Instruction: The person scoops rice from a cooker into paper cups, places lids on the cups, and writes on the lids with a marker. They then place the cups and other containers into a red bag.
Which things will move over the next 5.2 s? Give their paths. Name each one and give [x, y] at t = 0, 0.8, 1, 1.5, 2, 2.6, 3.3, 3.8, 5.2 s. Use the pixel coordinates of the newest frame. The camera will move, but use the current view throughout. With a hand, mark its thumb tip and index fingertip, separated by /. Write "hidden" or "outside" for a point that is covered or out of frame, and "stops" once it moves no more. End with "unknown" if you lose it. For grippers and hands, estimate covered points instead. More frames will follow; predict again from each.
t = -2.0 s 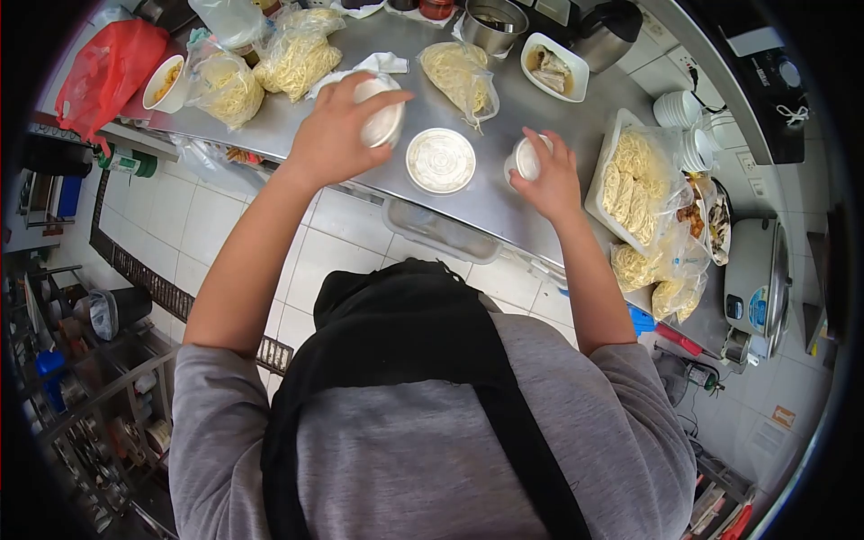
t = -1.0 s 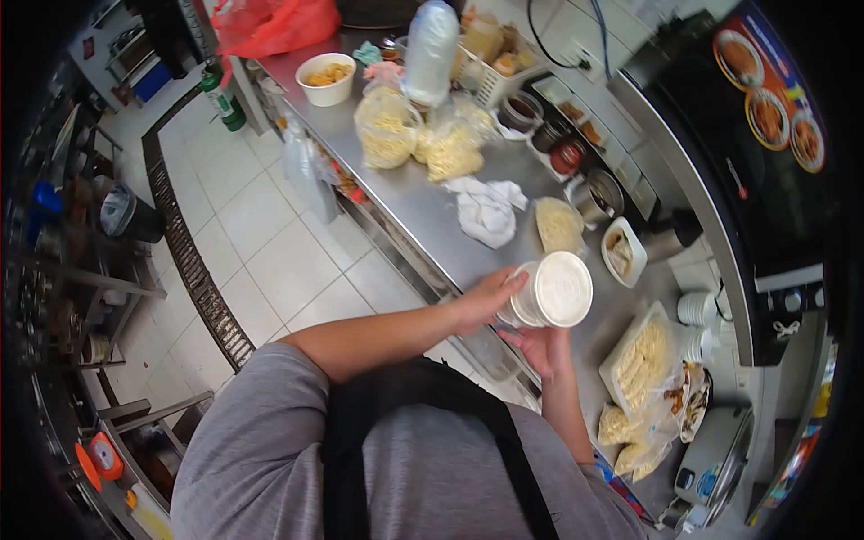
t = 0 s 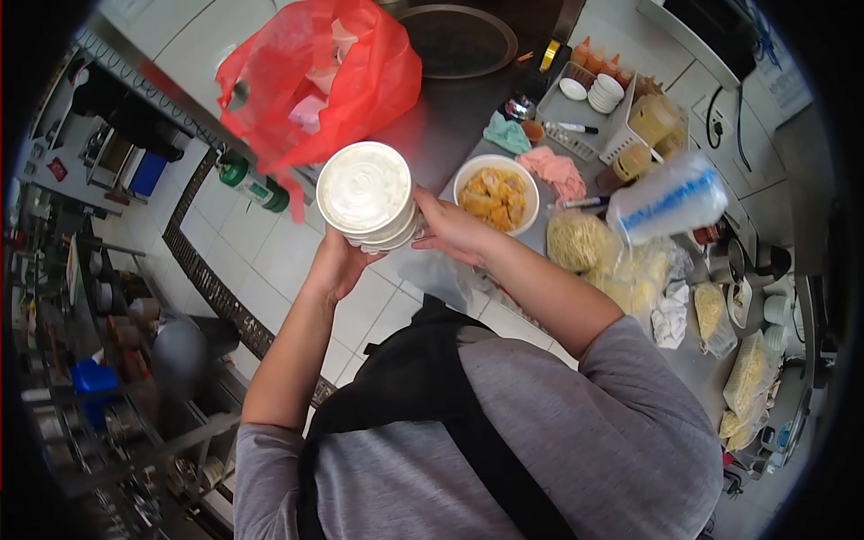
white lidded paper rice cup: [377, 229] [418, 62] [418, 62] [418, 62] [418, 62] [418, 62] [418, 62] [418, 62] [443, 119]
white lidded paper rice cup: [365, 189] [448, 89] [448, 89] [448, 89] [448, 89] [448, 89] [423, 52] [466, 92] [465, 103]
left hand: [339, 206]/[373, 201] [414, 67]/[430, 75] [467, 32]/[476, 39] [541, 70]/[527, 71] [541, 80]/[527, 73] [427, 15]/[414, 7] [404, 26]/[440, 40] [450, 70]/[454, 68] [421, 109]/[416, 99]
right hand: [412, 185]/[393, 200] [527, 78]/[536, 81] [542, 66]/[547, 79] [506, 95]/[505, 109] [504, 103]/[501, 115] [495, 94]/[499, 105] [437, 57]/[461, 44] [545, 71]/[547, 84] [476, 136]/[484, 127]

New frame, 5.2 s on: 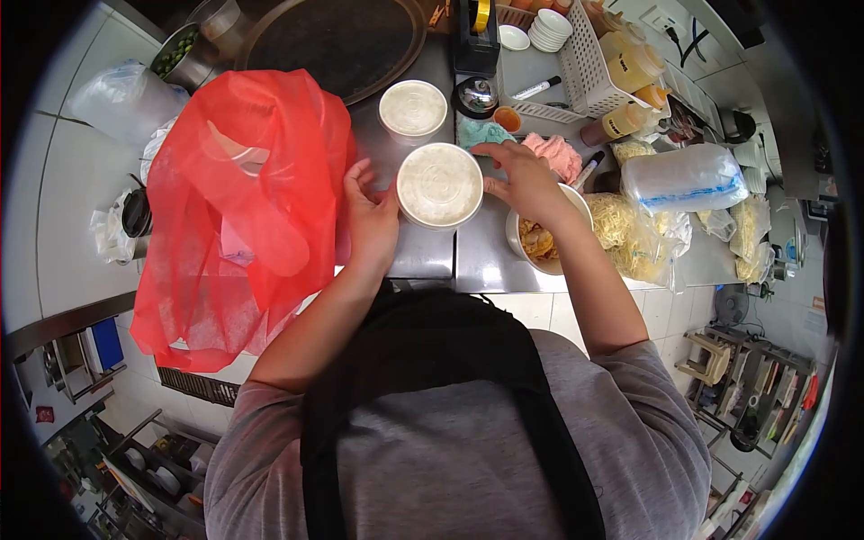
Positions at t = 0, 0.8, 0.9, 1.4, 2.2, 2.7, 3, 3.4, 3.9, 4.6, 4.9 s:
white lidded paper rice cup: [439, 186] [419, 82] stops
white lidded paper rice cup: hidden [431, 198] [431, 198] [431, 198] [431, 198] [400, 203] [410, 211] [418, 211] [418, 211] [423, 204] [422, 205]
black marker pen: [589, 168] [589, 168] [589, 168] [589, 168] [589, 168] [589, 168] [595, 174] [607, 188] [503, 251] [461, 186] [439, 179]
black marker cap: [598, 157] [598, 157] [598, 157] [598, 157] [598, 157] [598, 157] [583, 165] [544, 186] [451, 237] [372, 191] [374, 190]
left hand: [393, 178]/[374, 164] [384, 64]/[371, 62] [415, 21]/[388, 9] [494, 62]/[468, 67] [368, 205]/[357, 195] [357, 200]/[382, 184] [378, 198]/[391, 183] [370, 220]/[362, 183] [394, 247]/[390, 226] [396, 196]/[378, 197] [390, 193]/[379, 190]
right hand: [480, 182]/[478, 163] [480, 27]/[486, 39] [491, 28]/[491, 44] [498, 131]/[500, 145] [479, 175]/[477, 176] [434, 195]/[428, 186] [562, 153]/[557, 146] [592, 183]/[586, 168] [497, 225]/[507, 238] [418, 171]/[413, 169] [399, 179]/[415, 185]

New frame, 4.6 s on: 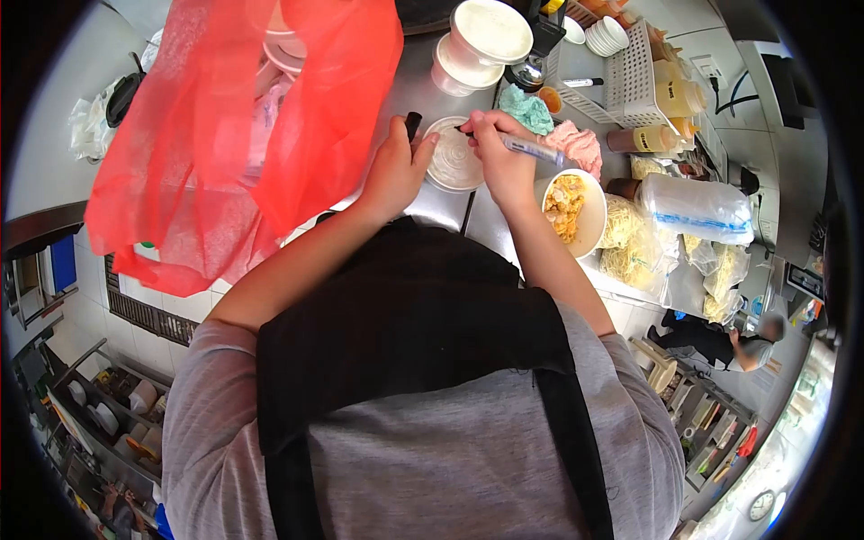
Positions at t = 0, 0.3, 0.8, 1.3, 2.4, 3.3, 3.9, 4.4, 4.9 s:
white lidded paper rice cup: [454, 154] [452, 155] [450, 155] [449, 155] [448, 154] [448, 154] [448, 153] [452, 135] [452, 135]
black marker pen: [520, 144] [495, 131] [487, 135] [491, 138] [497, 138] [508, 133] [513, 135] [611, 52] [574, 46]
black marker cap: [412, 124] [416, 123] [417, 124] [417, 124] [423, 116] [425, 116] [424, 116] [433, 54] outside
left hand: [435, 137]/[412, 134] [431, 131]/[415, 126] [429, 131]/[415, 133] [428, 130]/[416, 131] [436, 124]/[420, 126] [437, 124]/[422, 126] [437, 125]/[422, 125] [461, 46]/[437, 48] [463, 1]/[451, 13]
right hand: [475, 116]/[467, 114] [448, 119]/[461, 131] [440, 131]/[456, 133] [447, 134]/[462, 137] [454, 131]/[467, 137] [468, 129]/[482, 137] [475, 129]/[491, 141] [562, 20]/[560, 34] [577, 23]/[559, 18]

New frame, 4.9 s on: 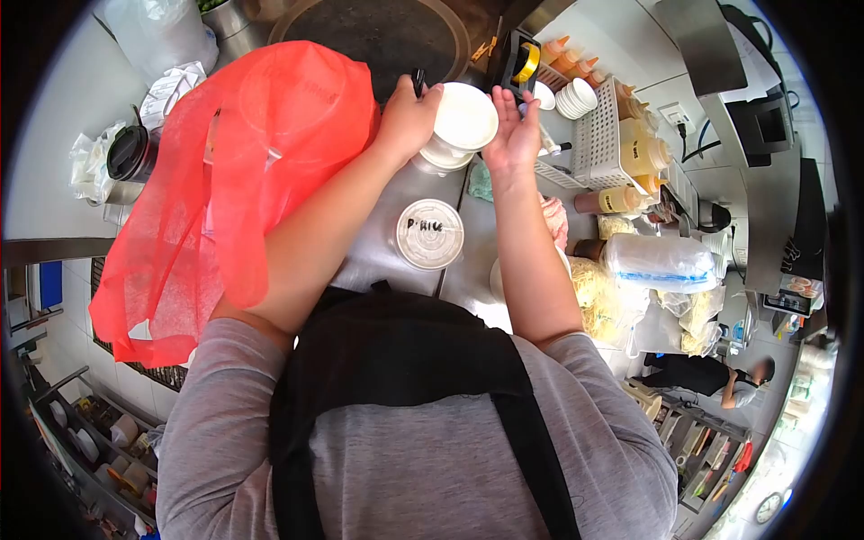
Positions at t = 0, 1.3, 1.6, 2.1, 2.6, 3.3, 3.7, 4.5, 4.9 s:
white lidded paper rice cup: [462, 119] [458, 122] [461, 122] [461, 122] [464, 122] [466, 122] [441, 207] [447, 237] [447, 237]
black marker pen: [539, 126] [506, 94] [507, 97] [514, 94] [522, 95] [545, 92] [560, 126] [470, 102] [471, 103]
black marker cap: [419, 80] [419, 89] [419, 88] [418, 88] [418, 87] [431, 87] [395, 153] [403, 105] [404, 104]
left hand: [438, 85]/[426, 96] [439, 98]/[422, 102] [438, 96]/[423, 103] [438, 97]/[423, 103] [439, 98]/[422, 104] [441, 94]/[422, 96] [408, 166]/[403, 164] [423, 115]/[405, 118] [424, 117]/[406, 119]
right hand: [542, 100]/[527, 95] [465, 86]/[472, 103] [474, 87]/[478, 105] [479, 86]/[486, 103] [487, 86]/[494, 103] [517, 75]/[513, 89] [550, 101]/[540, 108] [437, 98]/[449, 115] [442, 98]/[452, 115]

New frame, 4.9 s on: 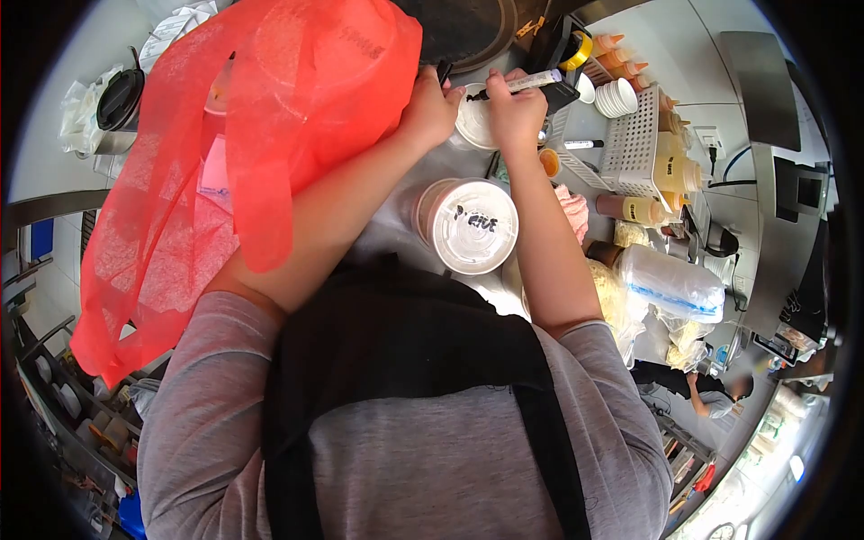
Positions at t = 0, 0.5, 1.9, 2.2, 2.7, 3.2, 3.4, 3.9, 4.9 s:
black marker pen: [520, 84] [533, 90] [542, 86] [632, 107] [627, 297] [502, 420] [506, 406] [495, 304] hidden
black marker cap: [443, 70] [444, 71] [444, 72] [491, 78] [492, 193] hidden hidden hidden hidden
left hand: [463, 88]/[442, 86] [463, 88]/[442, 87] [464, 89]/[442, 88] [499, 94]/[485, 80] [519, 261]/[515, 228] [458, 397]/[460, 373] [468, 380]/[471, 362] [473, 294]/[469, 278] [488, 345]/[493, 339]
right hand: [489, 72]/[496, 92] [501, 78]/[505, 96] [516, 76]/[518, 94] [614, 67]/[595, 83] [581, 296]/[634, 239] [503, 430]/[532, 415] [499, 402]/[503, 387] [539, 316]/[533, 312] [566, 326]/[568, 330]

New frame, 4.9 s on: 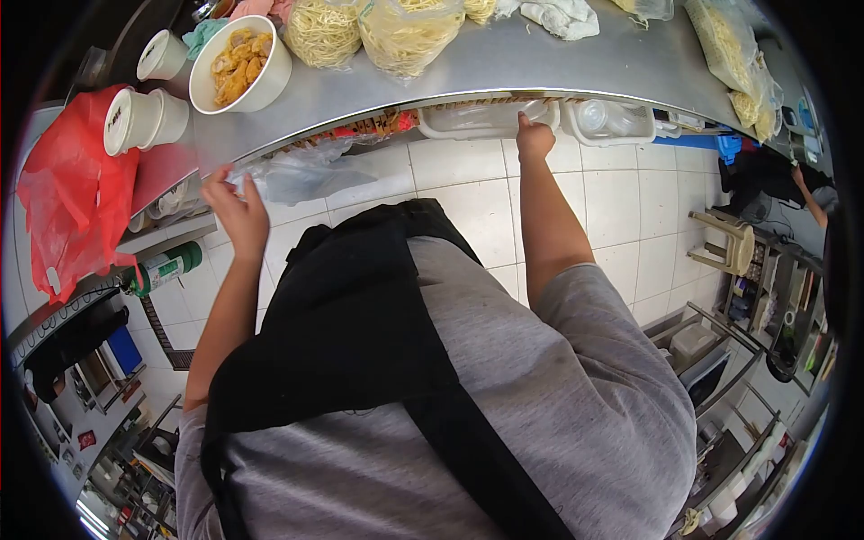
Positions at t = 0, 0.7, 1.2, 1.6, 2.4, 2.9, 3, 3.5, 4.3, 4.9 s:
paper bowl of fried food: [239, 66] [239, 66] [239, 66] [239, 66] [239, 66] [239, 66] [239, 66] [239, 66] [268, 77] [205, 78]
black marker pen: hidden hidden hidden [155, 68] [155, 68] [155, 68] [155, 68] [155, 68] [155, 68] [162, 103]
large clear plastic lid: [537, 113] [299, 66] [220, 63] [221, 64] [234, 62] [234, 62] [234, 62] [234, 62] [271, 74] [206, 75]
left hand: [244, 176]/[228, 166] [163, 131]/[173, 114] [200, 41]/[222, 36] [202, 37]/[225, 30] unknown
right hand: [529, 117]/[539, 121] [320, 100]/[316, 83] [199, 113]/[200, 90] [220, 47]/[235, 4] outside [158, 47]/[174, 42] [154, 57]/[171, 51] [209, 16]/[219, 32] [312, 68]/[323, 58] [151, 136]/[170, 80]

